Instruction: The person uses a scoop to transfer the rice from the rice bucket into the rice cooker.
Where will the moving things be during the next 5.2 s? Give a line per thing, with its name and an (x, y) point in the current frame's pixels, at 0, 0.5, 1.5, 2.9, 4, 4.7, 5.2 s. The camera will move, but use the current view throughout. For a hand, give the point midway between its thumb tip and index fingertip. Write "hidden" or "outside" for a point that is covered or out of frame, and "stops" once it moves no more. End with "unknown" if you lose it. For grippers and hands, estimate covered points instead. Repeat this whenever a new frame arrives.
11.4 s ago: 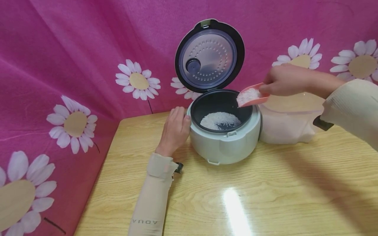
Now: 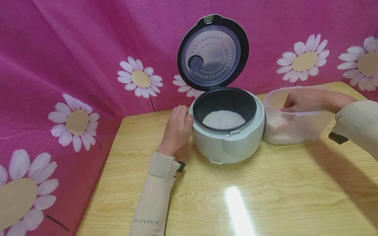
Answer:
pink plastic rice scoop: (282, 120) (280, 116) (284, 106) (295, 95) (265, 93) (260, 97) (261, 94)
right hand: (284, 115) (284, 112) (292, 107) (311, 98) (278, 94) (270, 96) (271, 93)

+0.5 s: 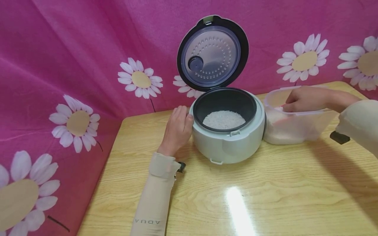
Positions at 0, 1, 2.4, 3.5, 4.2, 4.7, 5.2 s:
pink plastic rice scoop: (280, 116) (284, 106) (295, 95) (265, 93) (260, 97) (261, 94) (258, 92)
right hand: (284, 112) (292, 107) (311, 98) (278, 94) (270, 96) (271, 93) (269, 90)

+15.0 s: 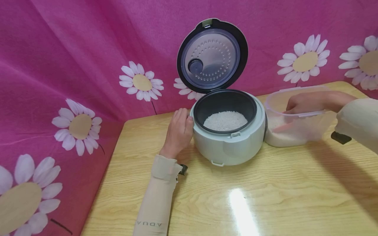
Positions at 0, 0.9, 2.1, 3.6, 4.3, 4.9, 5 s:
pink plastic rice scoop: (284, 124) (281, 124) (279, 117) (293, 101) (300, 94) (279, 92) (274, 92)

